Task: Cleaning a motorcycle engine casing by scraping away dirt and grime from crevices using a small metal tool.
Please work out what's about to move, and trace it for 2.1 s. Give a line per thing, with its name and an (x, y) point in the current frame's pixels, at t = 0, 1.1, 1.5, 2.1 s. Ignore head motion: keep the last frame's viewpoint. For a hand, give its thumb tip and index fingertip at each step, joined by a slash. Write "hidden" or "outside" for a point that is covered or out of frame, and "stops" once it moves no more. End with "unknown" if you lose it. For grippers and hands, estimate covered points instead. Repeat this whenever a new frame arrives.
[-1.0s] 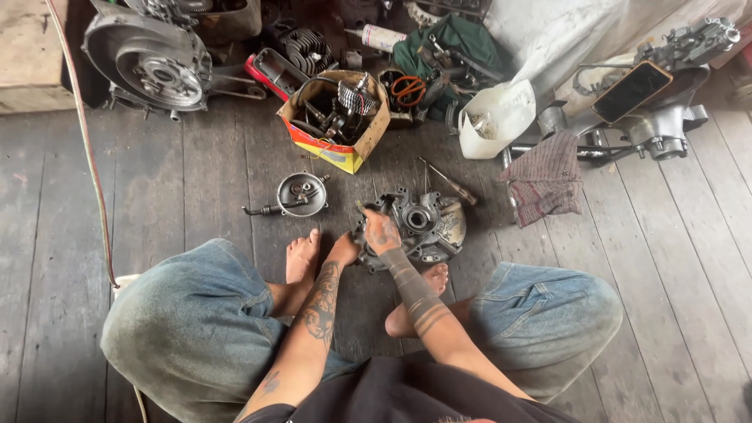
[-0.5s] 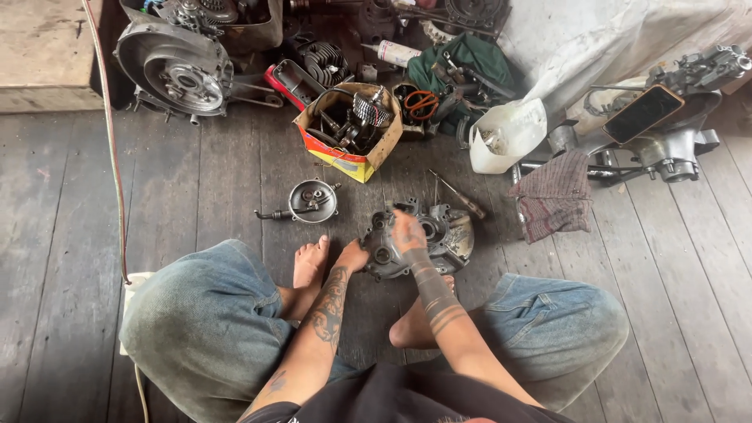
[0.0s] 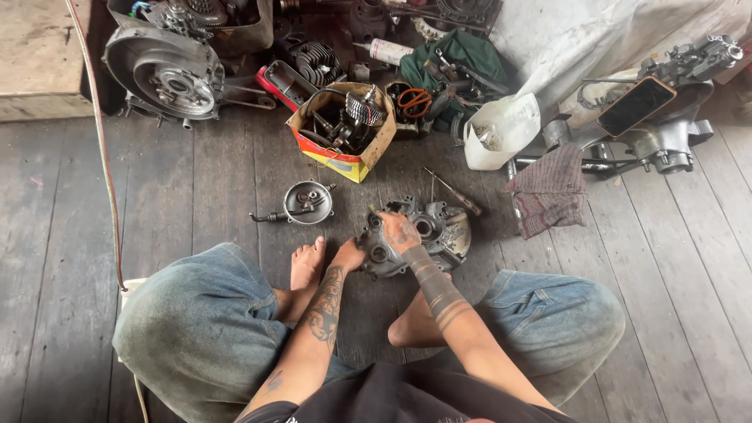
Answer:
small metal scraping tool with yellowish handle: (376, 211) (371, 212) (378, 208) (371, 229)
right hand: (389, 219)/(380, 208) (386, 219)/(375, 210) (379, 218)/(378, 209) (377, 240)/(375, 231)

